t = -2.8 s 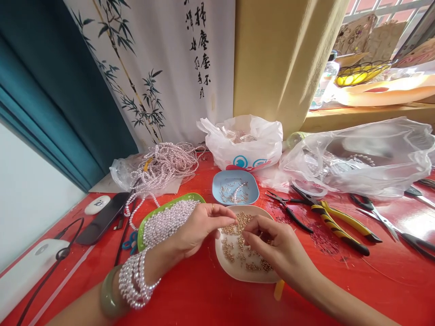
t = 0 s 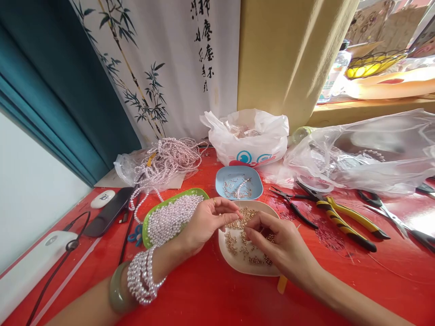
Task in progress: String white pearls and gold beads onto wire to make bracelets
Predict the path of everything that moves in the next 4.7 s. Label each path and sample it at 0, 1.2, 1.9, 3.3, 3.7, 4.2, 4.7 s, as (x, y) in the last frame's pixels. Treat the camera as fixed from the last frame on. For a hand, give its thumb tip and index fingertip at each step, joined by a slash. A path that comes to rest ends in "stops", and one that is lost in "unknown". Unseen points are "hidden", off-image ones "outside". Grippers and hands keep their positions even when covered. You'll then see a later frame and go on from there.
wire strand of pearls and gold beads: (240, 187) (236, 186) (240, 186) (242, 187) (241, 186) (238, 186) (262, 176)
left hand: (241, 215)/(238, 211) (201, 203)/(205, 204) (239, 215)/(236, 211) (241, 222)/(239, 219) (244, 229)/(241, 224) (244, 231)/(248, 230) (267, 186)/(268, 183)
right hand: (251, 229)/(251, 238) (245, 225)/(245, 233) (245, 225)/(245, 233) (248, 229)/(250, 241) (245, 229)/(247, 240) (245, 228)/(243, 233) (274, 163)/(271, 170)

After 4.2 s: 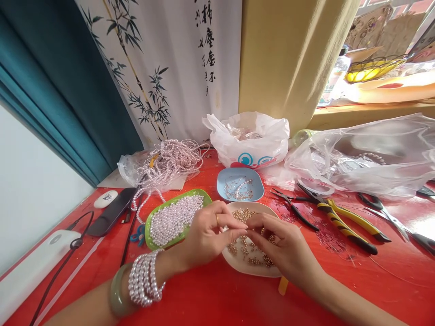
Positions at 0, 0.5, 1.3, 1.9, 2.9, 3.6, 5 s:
wire strand of pearls and gold beads: (240, 187) (264, 178) (246, 183) (234, 177) (232, 170) (221, 172) (228, 175)
left hand: (245, 232)/(249, 231) (269, 188)/(269, 185) (234, 158)/(232, 159) (219, 154)/(217, 153) (213, 142)/(211, 144) (198, 139)/(197, 138) (200, 149)/(199, 149)
right hand: (246, 229)/(245, 234) (275, 166)/(273, 172) (261, 187)/(250, 193) (251, 196)/(243, 200) (248, 193)/(248, 203) (249, 204)/(242, 207) (255, 194)/(257, 203)

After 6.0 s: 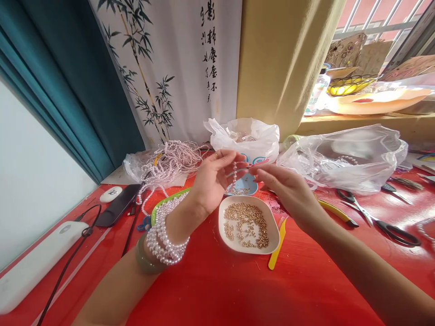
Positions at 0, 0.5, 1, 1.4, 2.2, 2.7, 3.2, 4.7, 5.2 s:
wire strand of pearls and gold beads: (235, 176) (269, 201) (267, 179) (254, 180) (246, 188) (249, 187) stops
left hand: (234, 153)/(235, 156) (278, 186)/(274, 193) (255, 191)/(255, 190) (241, 191)/(243, 185) (239, 175)/(241, 170) (249, 189)/(253, 191) (239, 188)/(240, 191) (254, 206)/(255, 207) (261, 229)/(266, 221)
right hand: (256, 172)/(248, 176) (284, 158)/(282, 166) (324, 142)/(322, 143) (323, 147)/(323, 147) (273, 168)/(268, 167) (257, 189)/(253, 193) (264, 195)/(261, 202) (289, 163)/(284, 169) (280, 170)/(273, 174)

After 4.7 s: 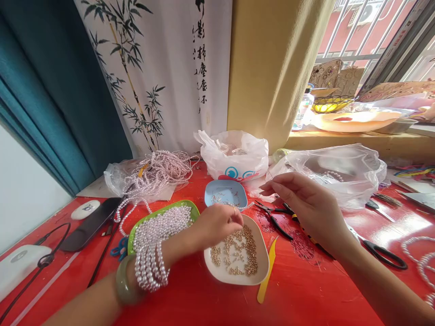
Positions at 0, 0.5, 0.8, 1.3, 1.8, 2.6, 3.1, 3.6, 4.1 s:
wire strand of pearls and gold beads: (235, 206) (236, 206) (232, 205) (228, 207) (230, 200) stops
left hand: (241, 225)/(242, 226) (249, 251)/(254, 241) (248, 250)/(256, 252) (246, 242)/(248, 244) (234, 208)/(232, 206) (234, 209)/(234, 208) (237, 210)/(235, 207) (237, 211)/(234, 207) (238, 212)/(237, 209)
right hand: (275, 184)/(270, 190) (267, 191)/(260, 194) (260, 193)/(256, 197) (259, 195)/(256, 200) (245, 218)/(246, 226) (245, 221)/(244, 228) (242, 218)/(240, 225) stops

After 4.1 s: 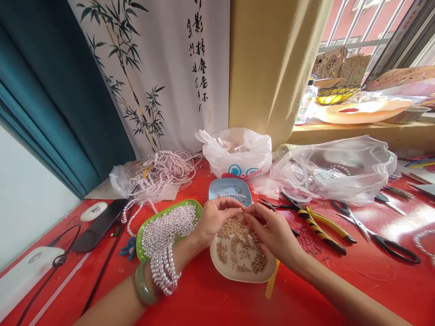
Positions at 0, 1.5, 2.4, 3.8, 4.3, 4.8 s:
wire strand of pearls and gold beads: (233, 196) (225, 198) (245, 186) (247, 202) (260, 191) (248, 190)
left hand: (243, 211)/(242, 208) (276, 280)/(274, 308) (251, 177)/(250, 176) (238, 221)/(244, 217) (264, 174)/(266, 175) (242, 164)/(237, 166)
right hand: (246, 215)/(244, 222) (260, 180)/(258, 182) (266, 128)/(266, 130) (291, 128)/(289, 132) (281, 115)/(280, 119) (256, 190)/(249, 200)

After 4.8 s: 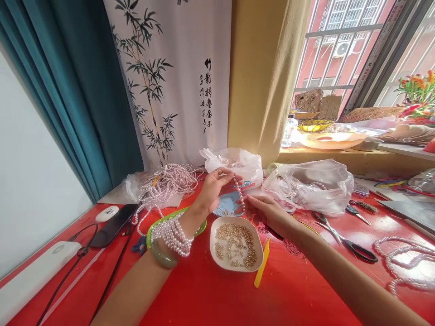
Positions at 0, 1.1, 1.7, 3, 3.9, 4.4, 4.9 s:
wire strand of pearls and gold beads: (240, 194) (228, 192) (229, 193) (234, 188) (232, 187) (232, 189) (237, 188)
left hand: (236, 175)/(233, 176) (220, 175)/(217, 176) (221, 174)/(219, 176) (238, 175)/(236, 176) (229, 171)/(225, 172) (231, 175)/(230, 176) (238, 178)/(240, 179)
right hand: (246, 195)/(241, 202) (240, 206)/(238, 212) (239, 203)/(236, 212) (240, 162)/(237, 166) (235, 197)/(232, 200) (237, 191)/(234, 189) (238, 168)/(236, 175)

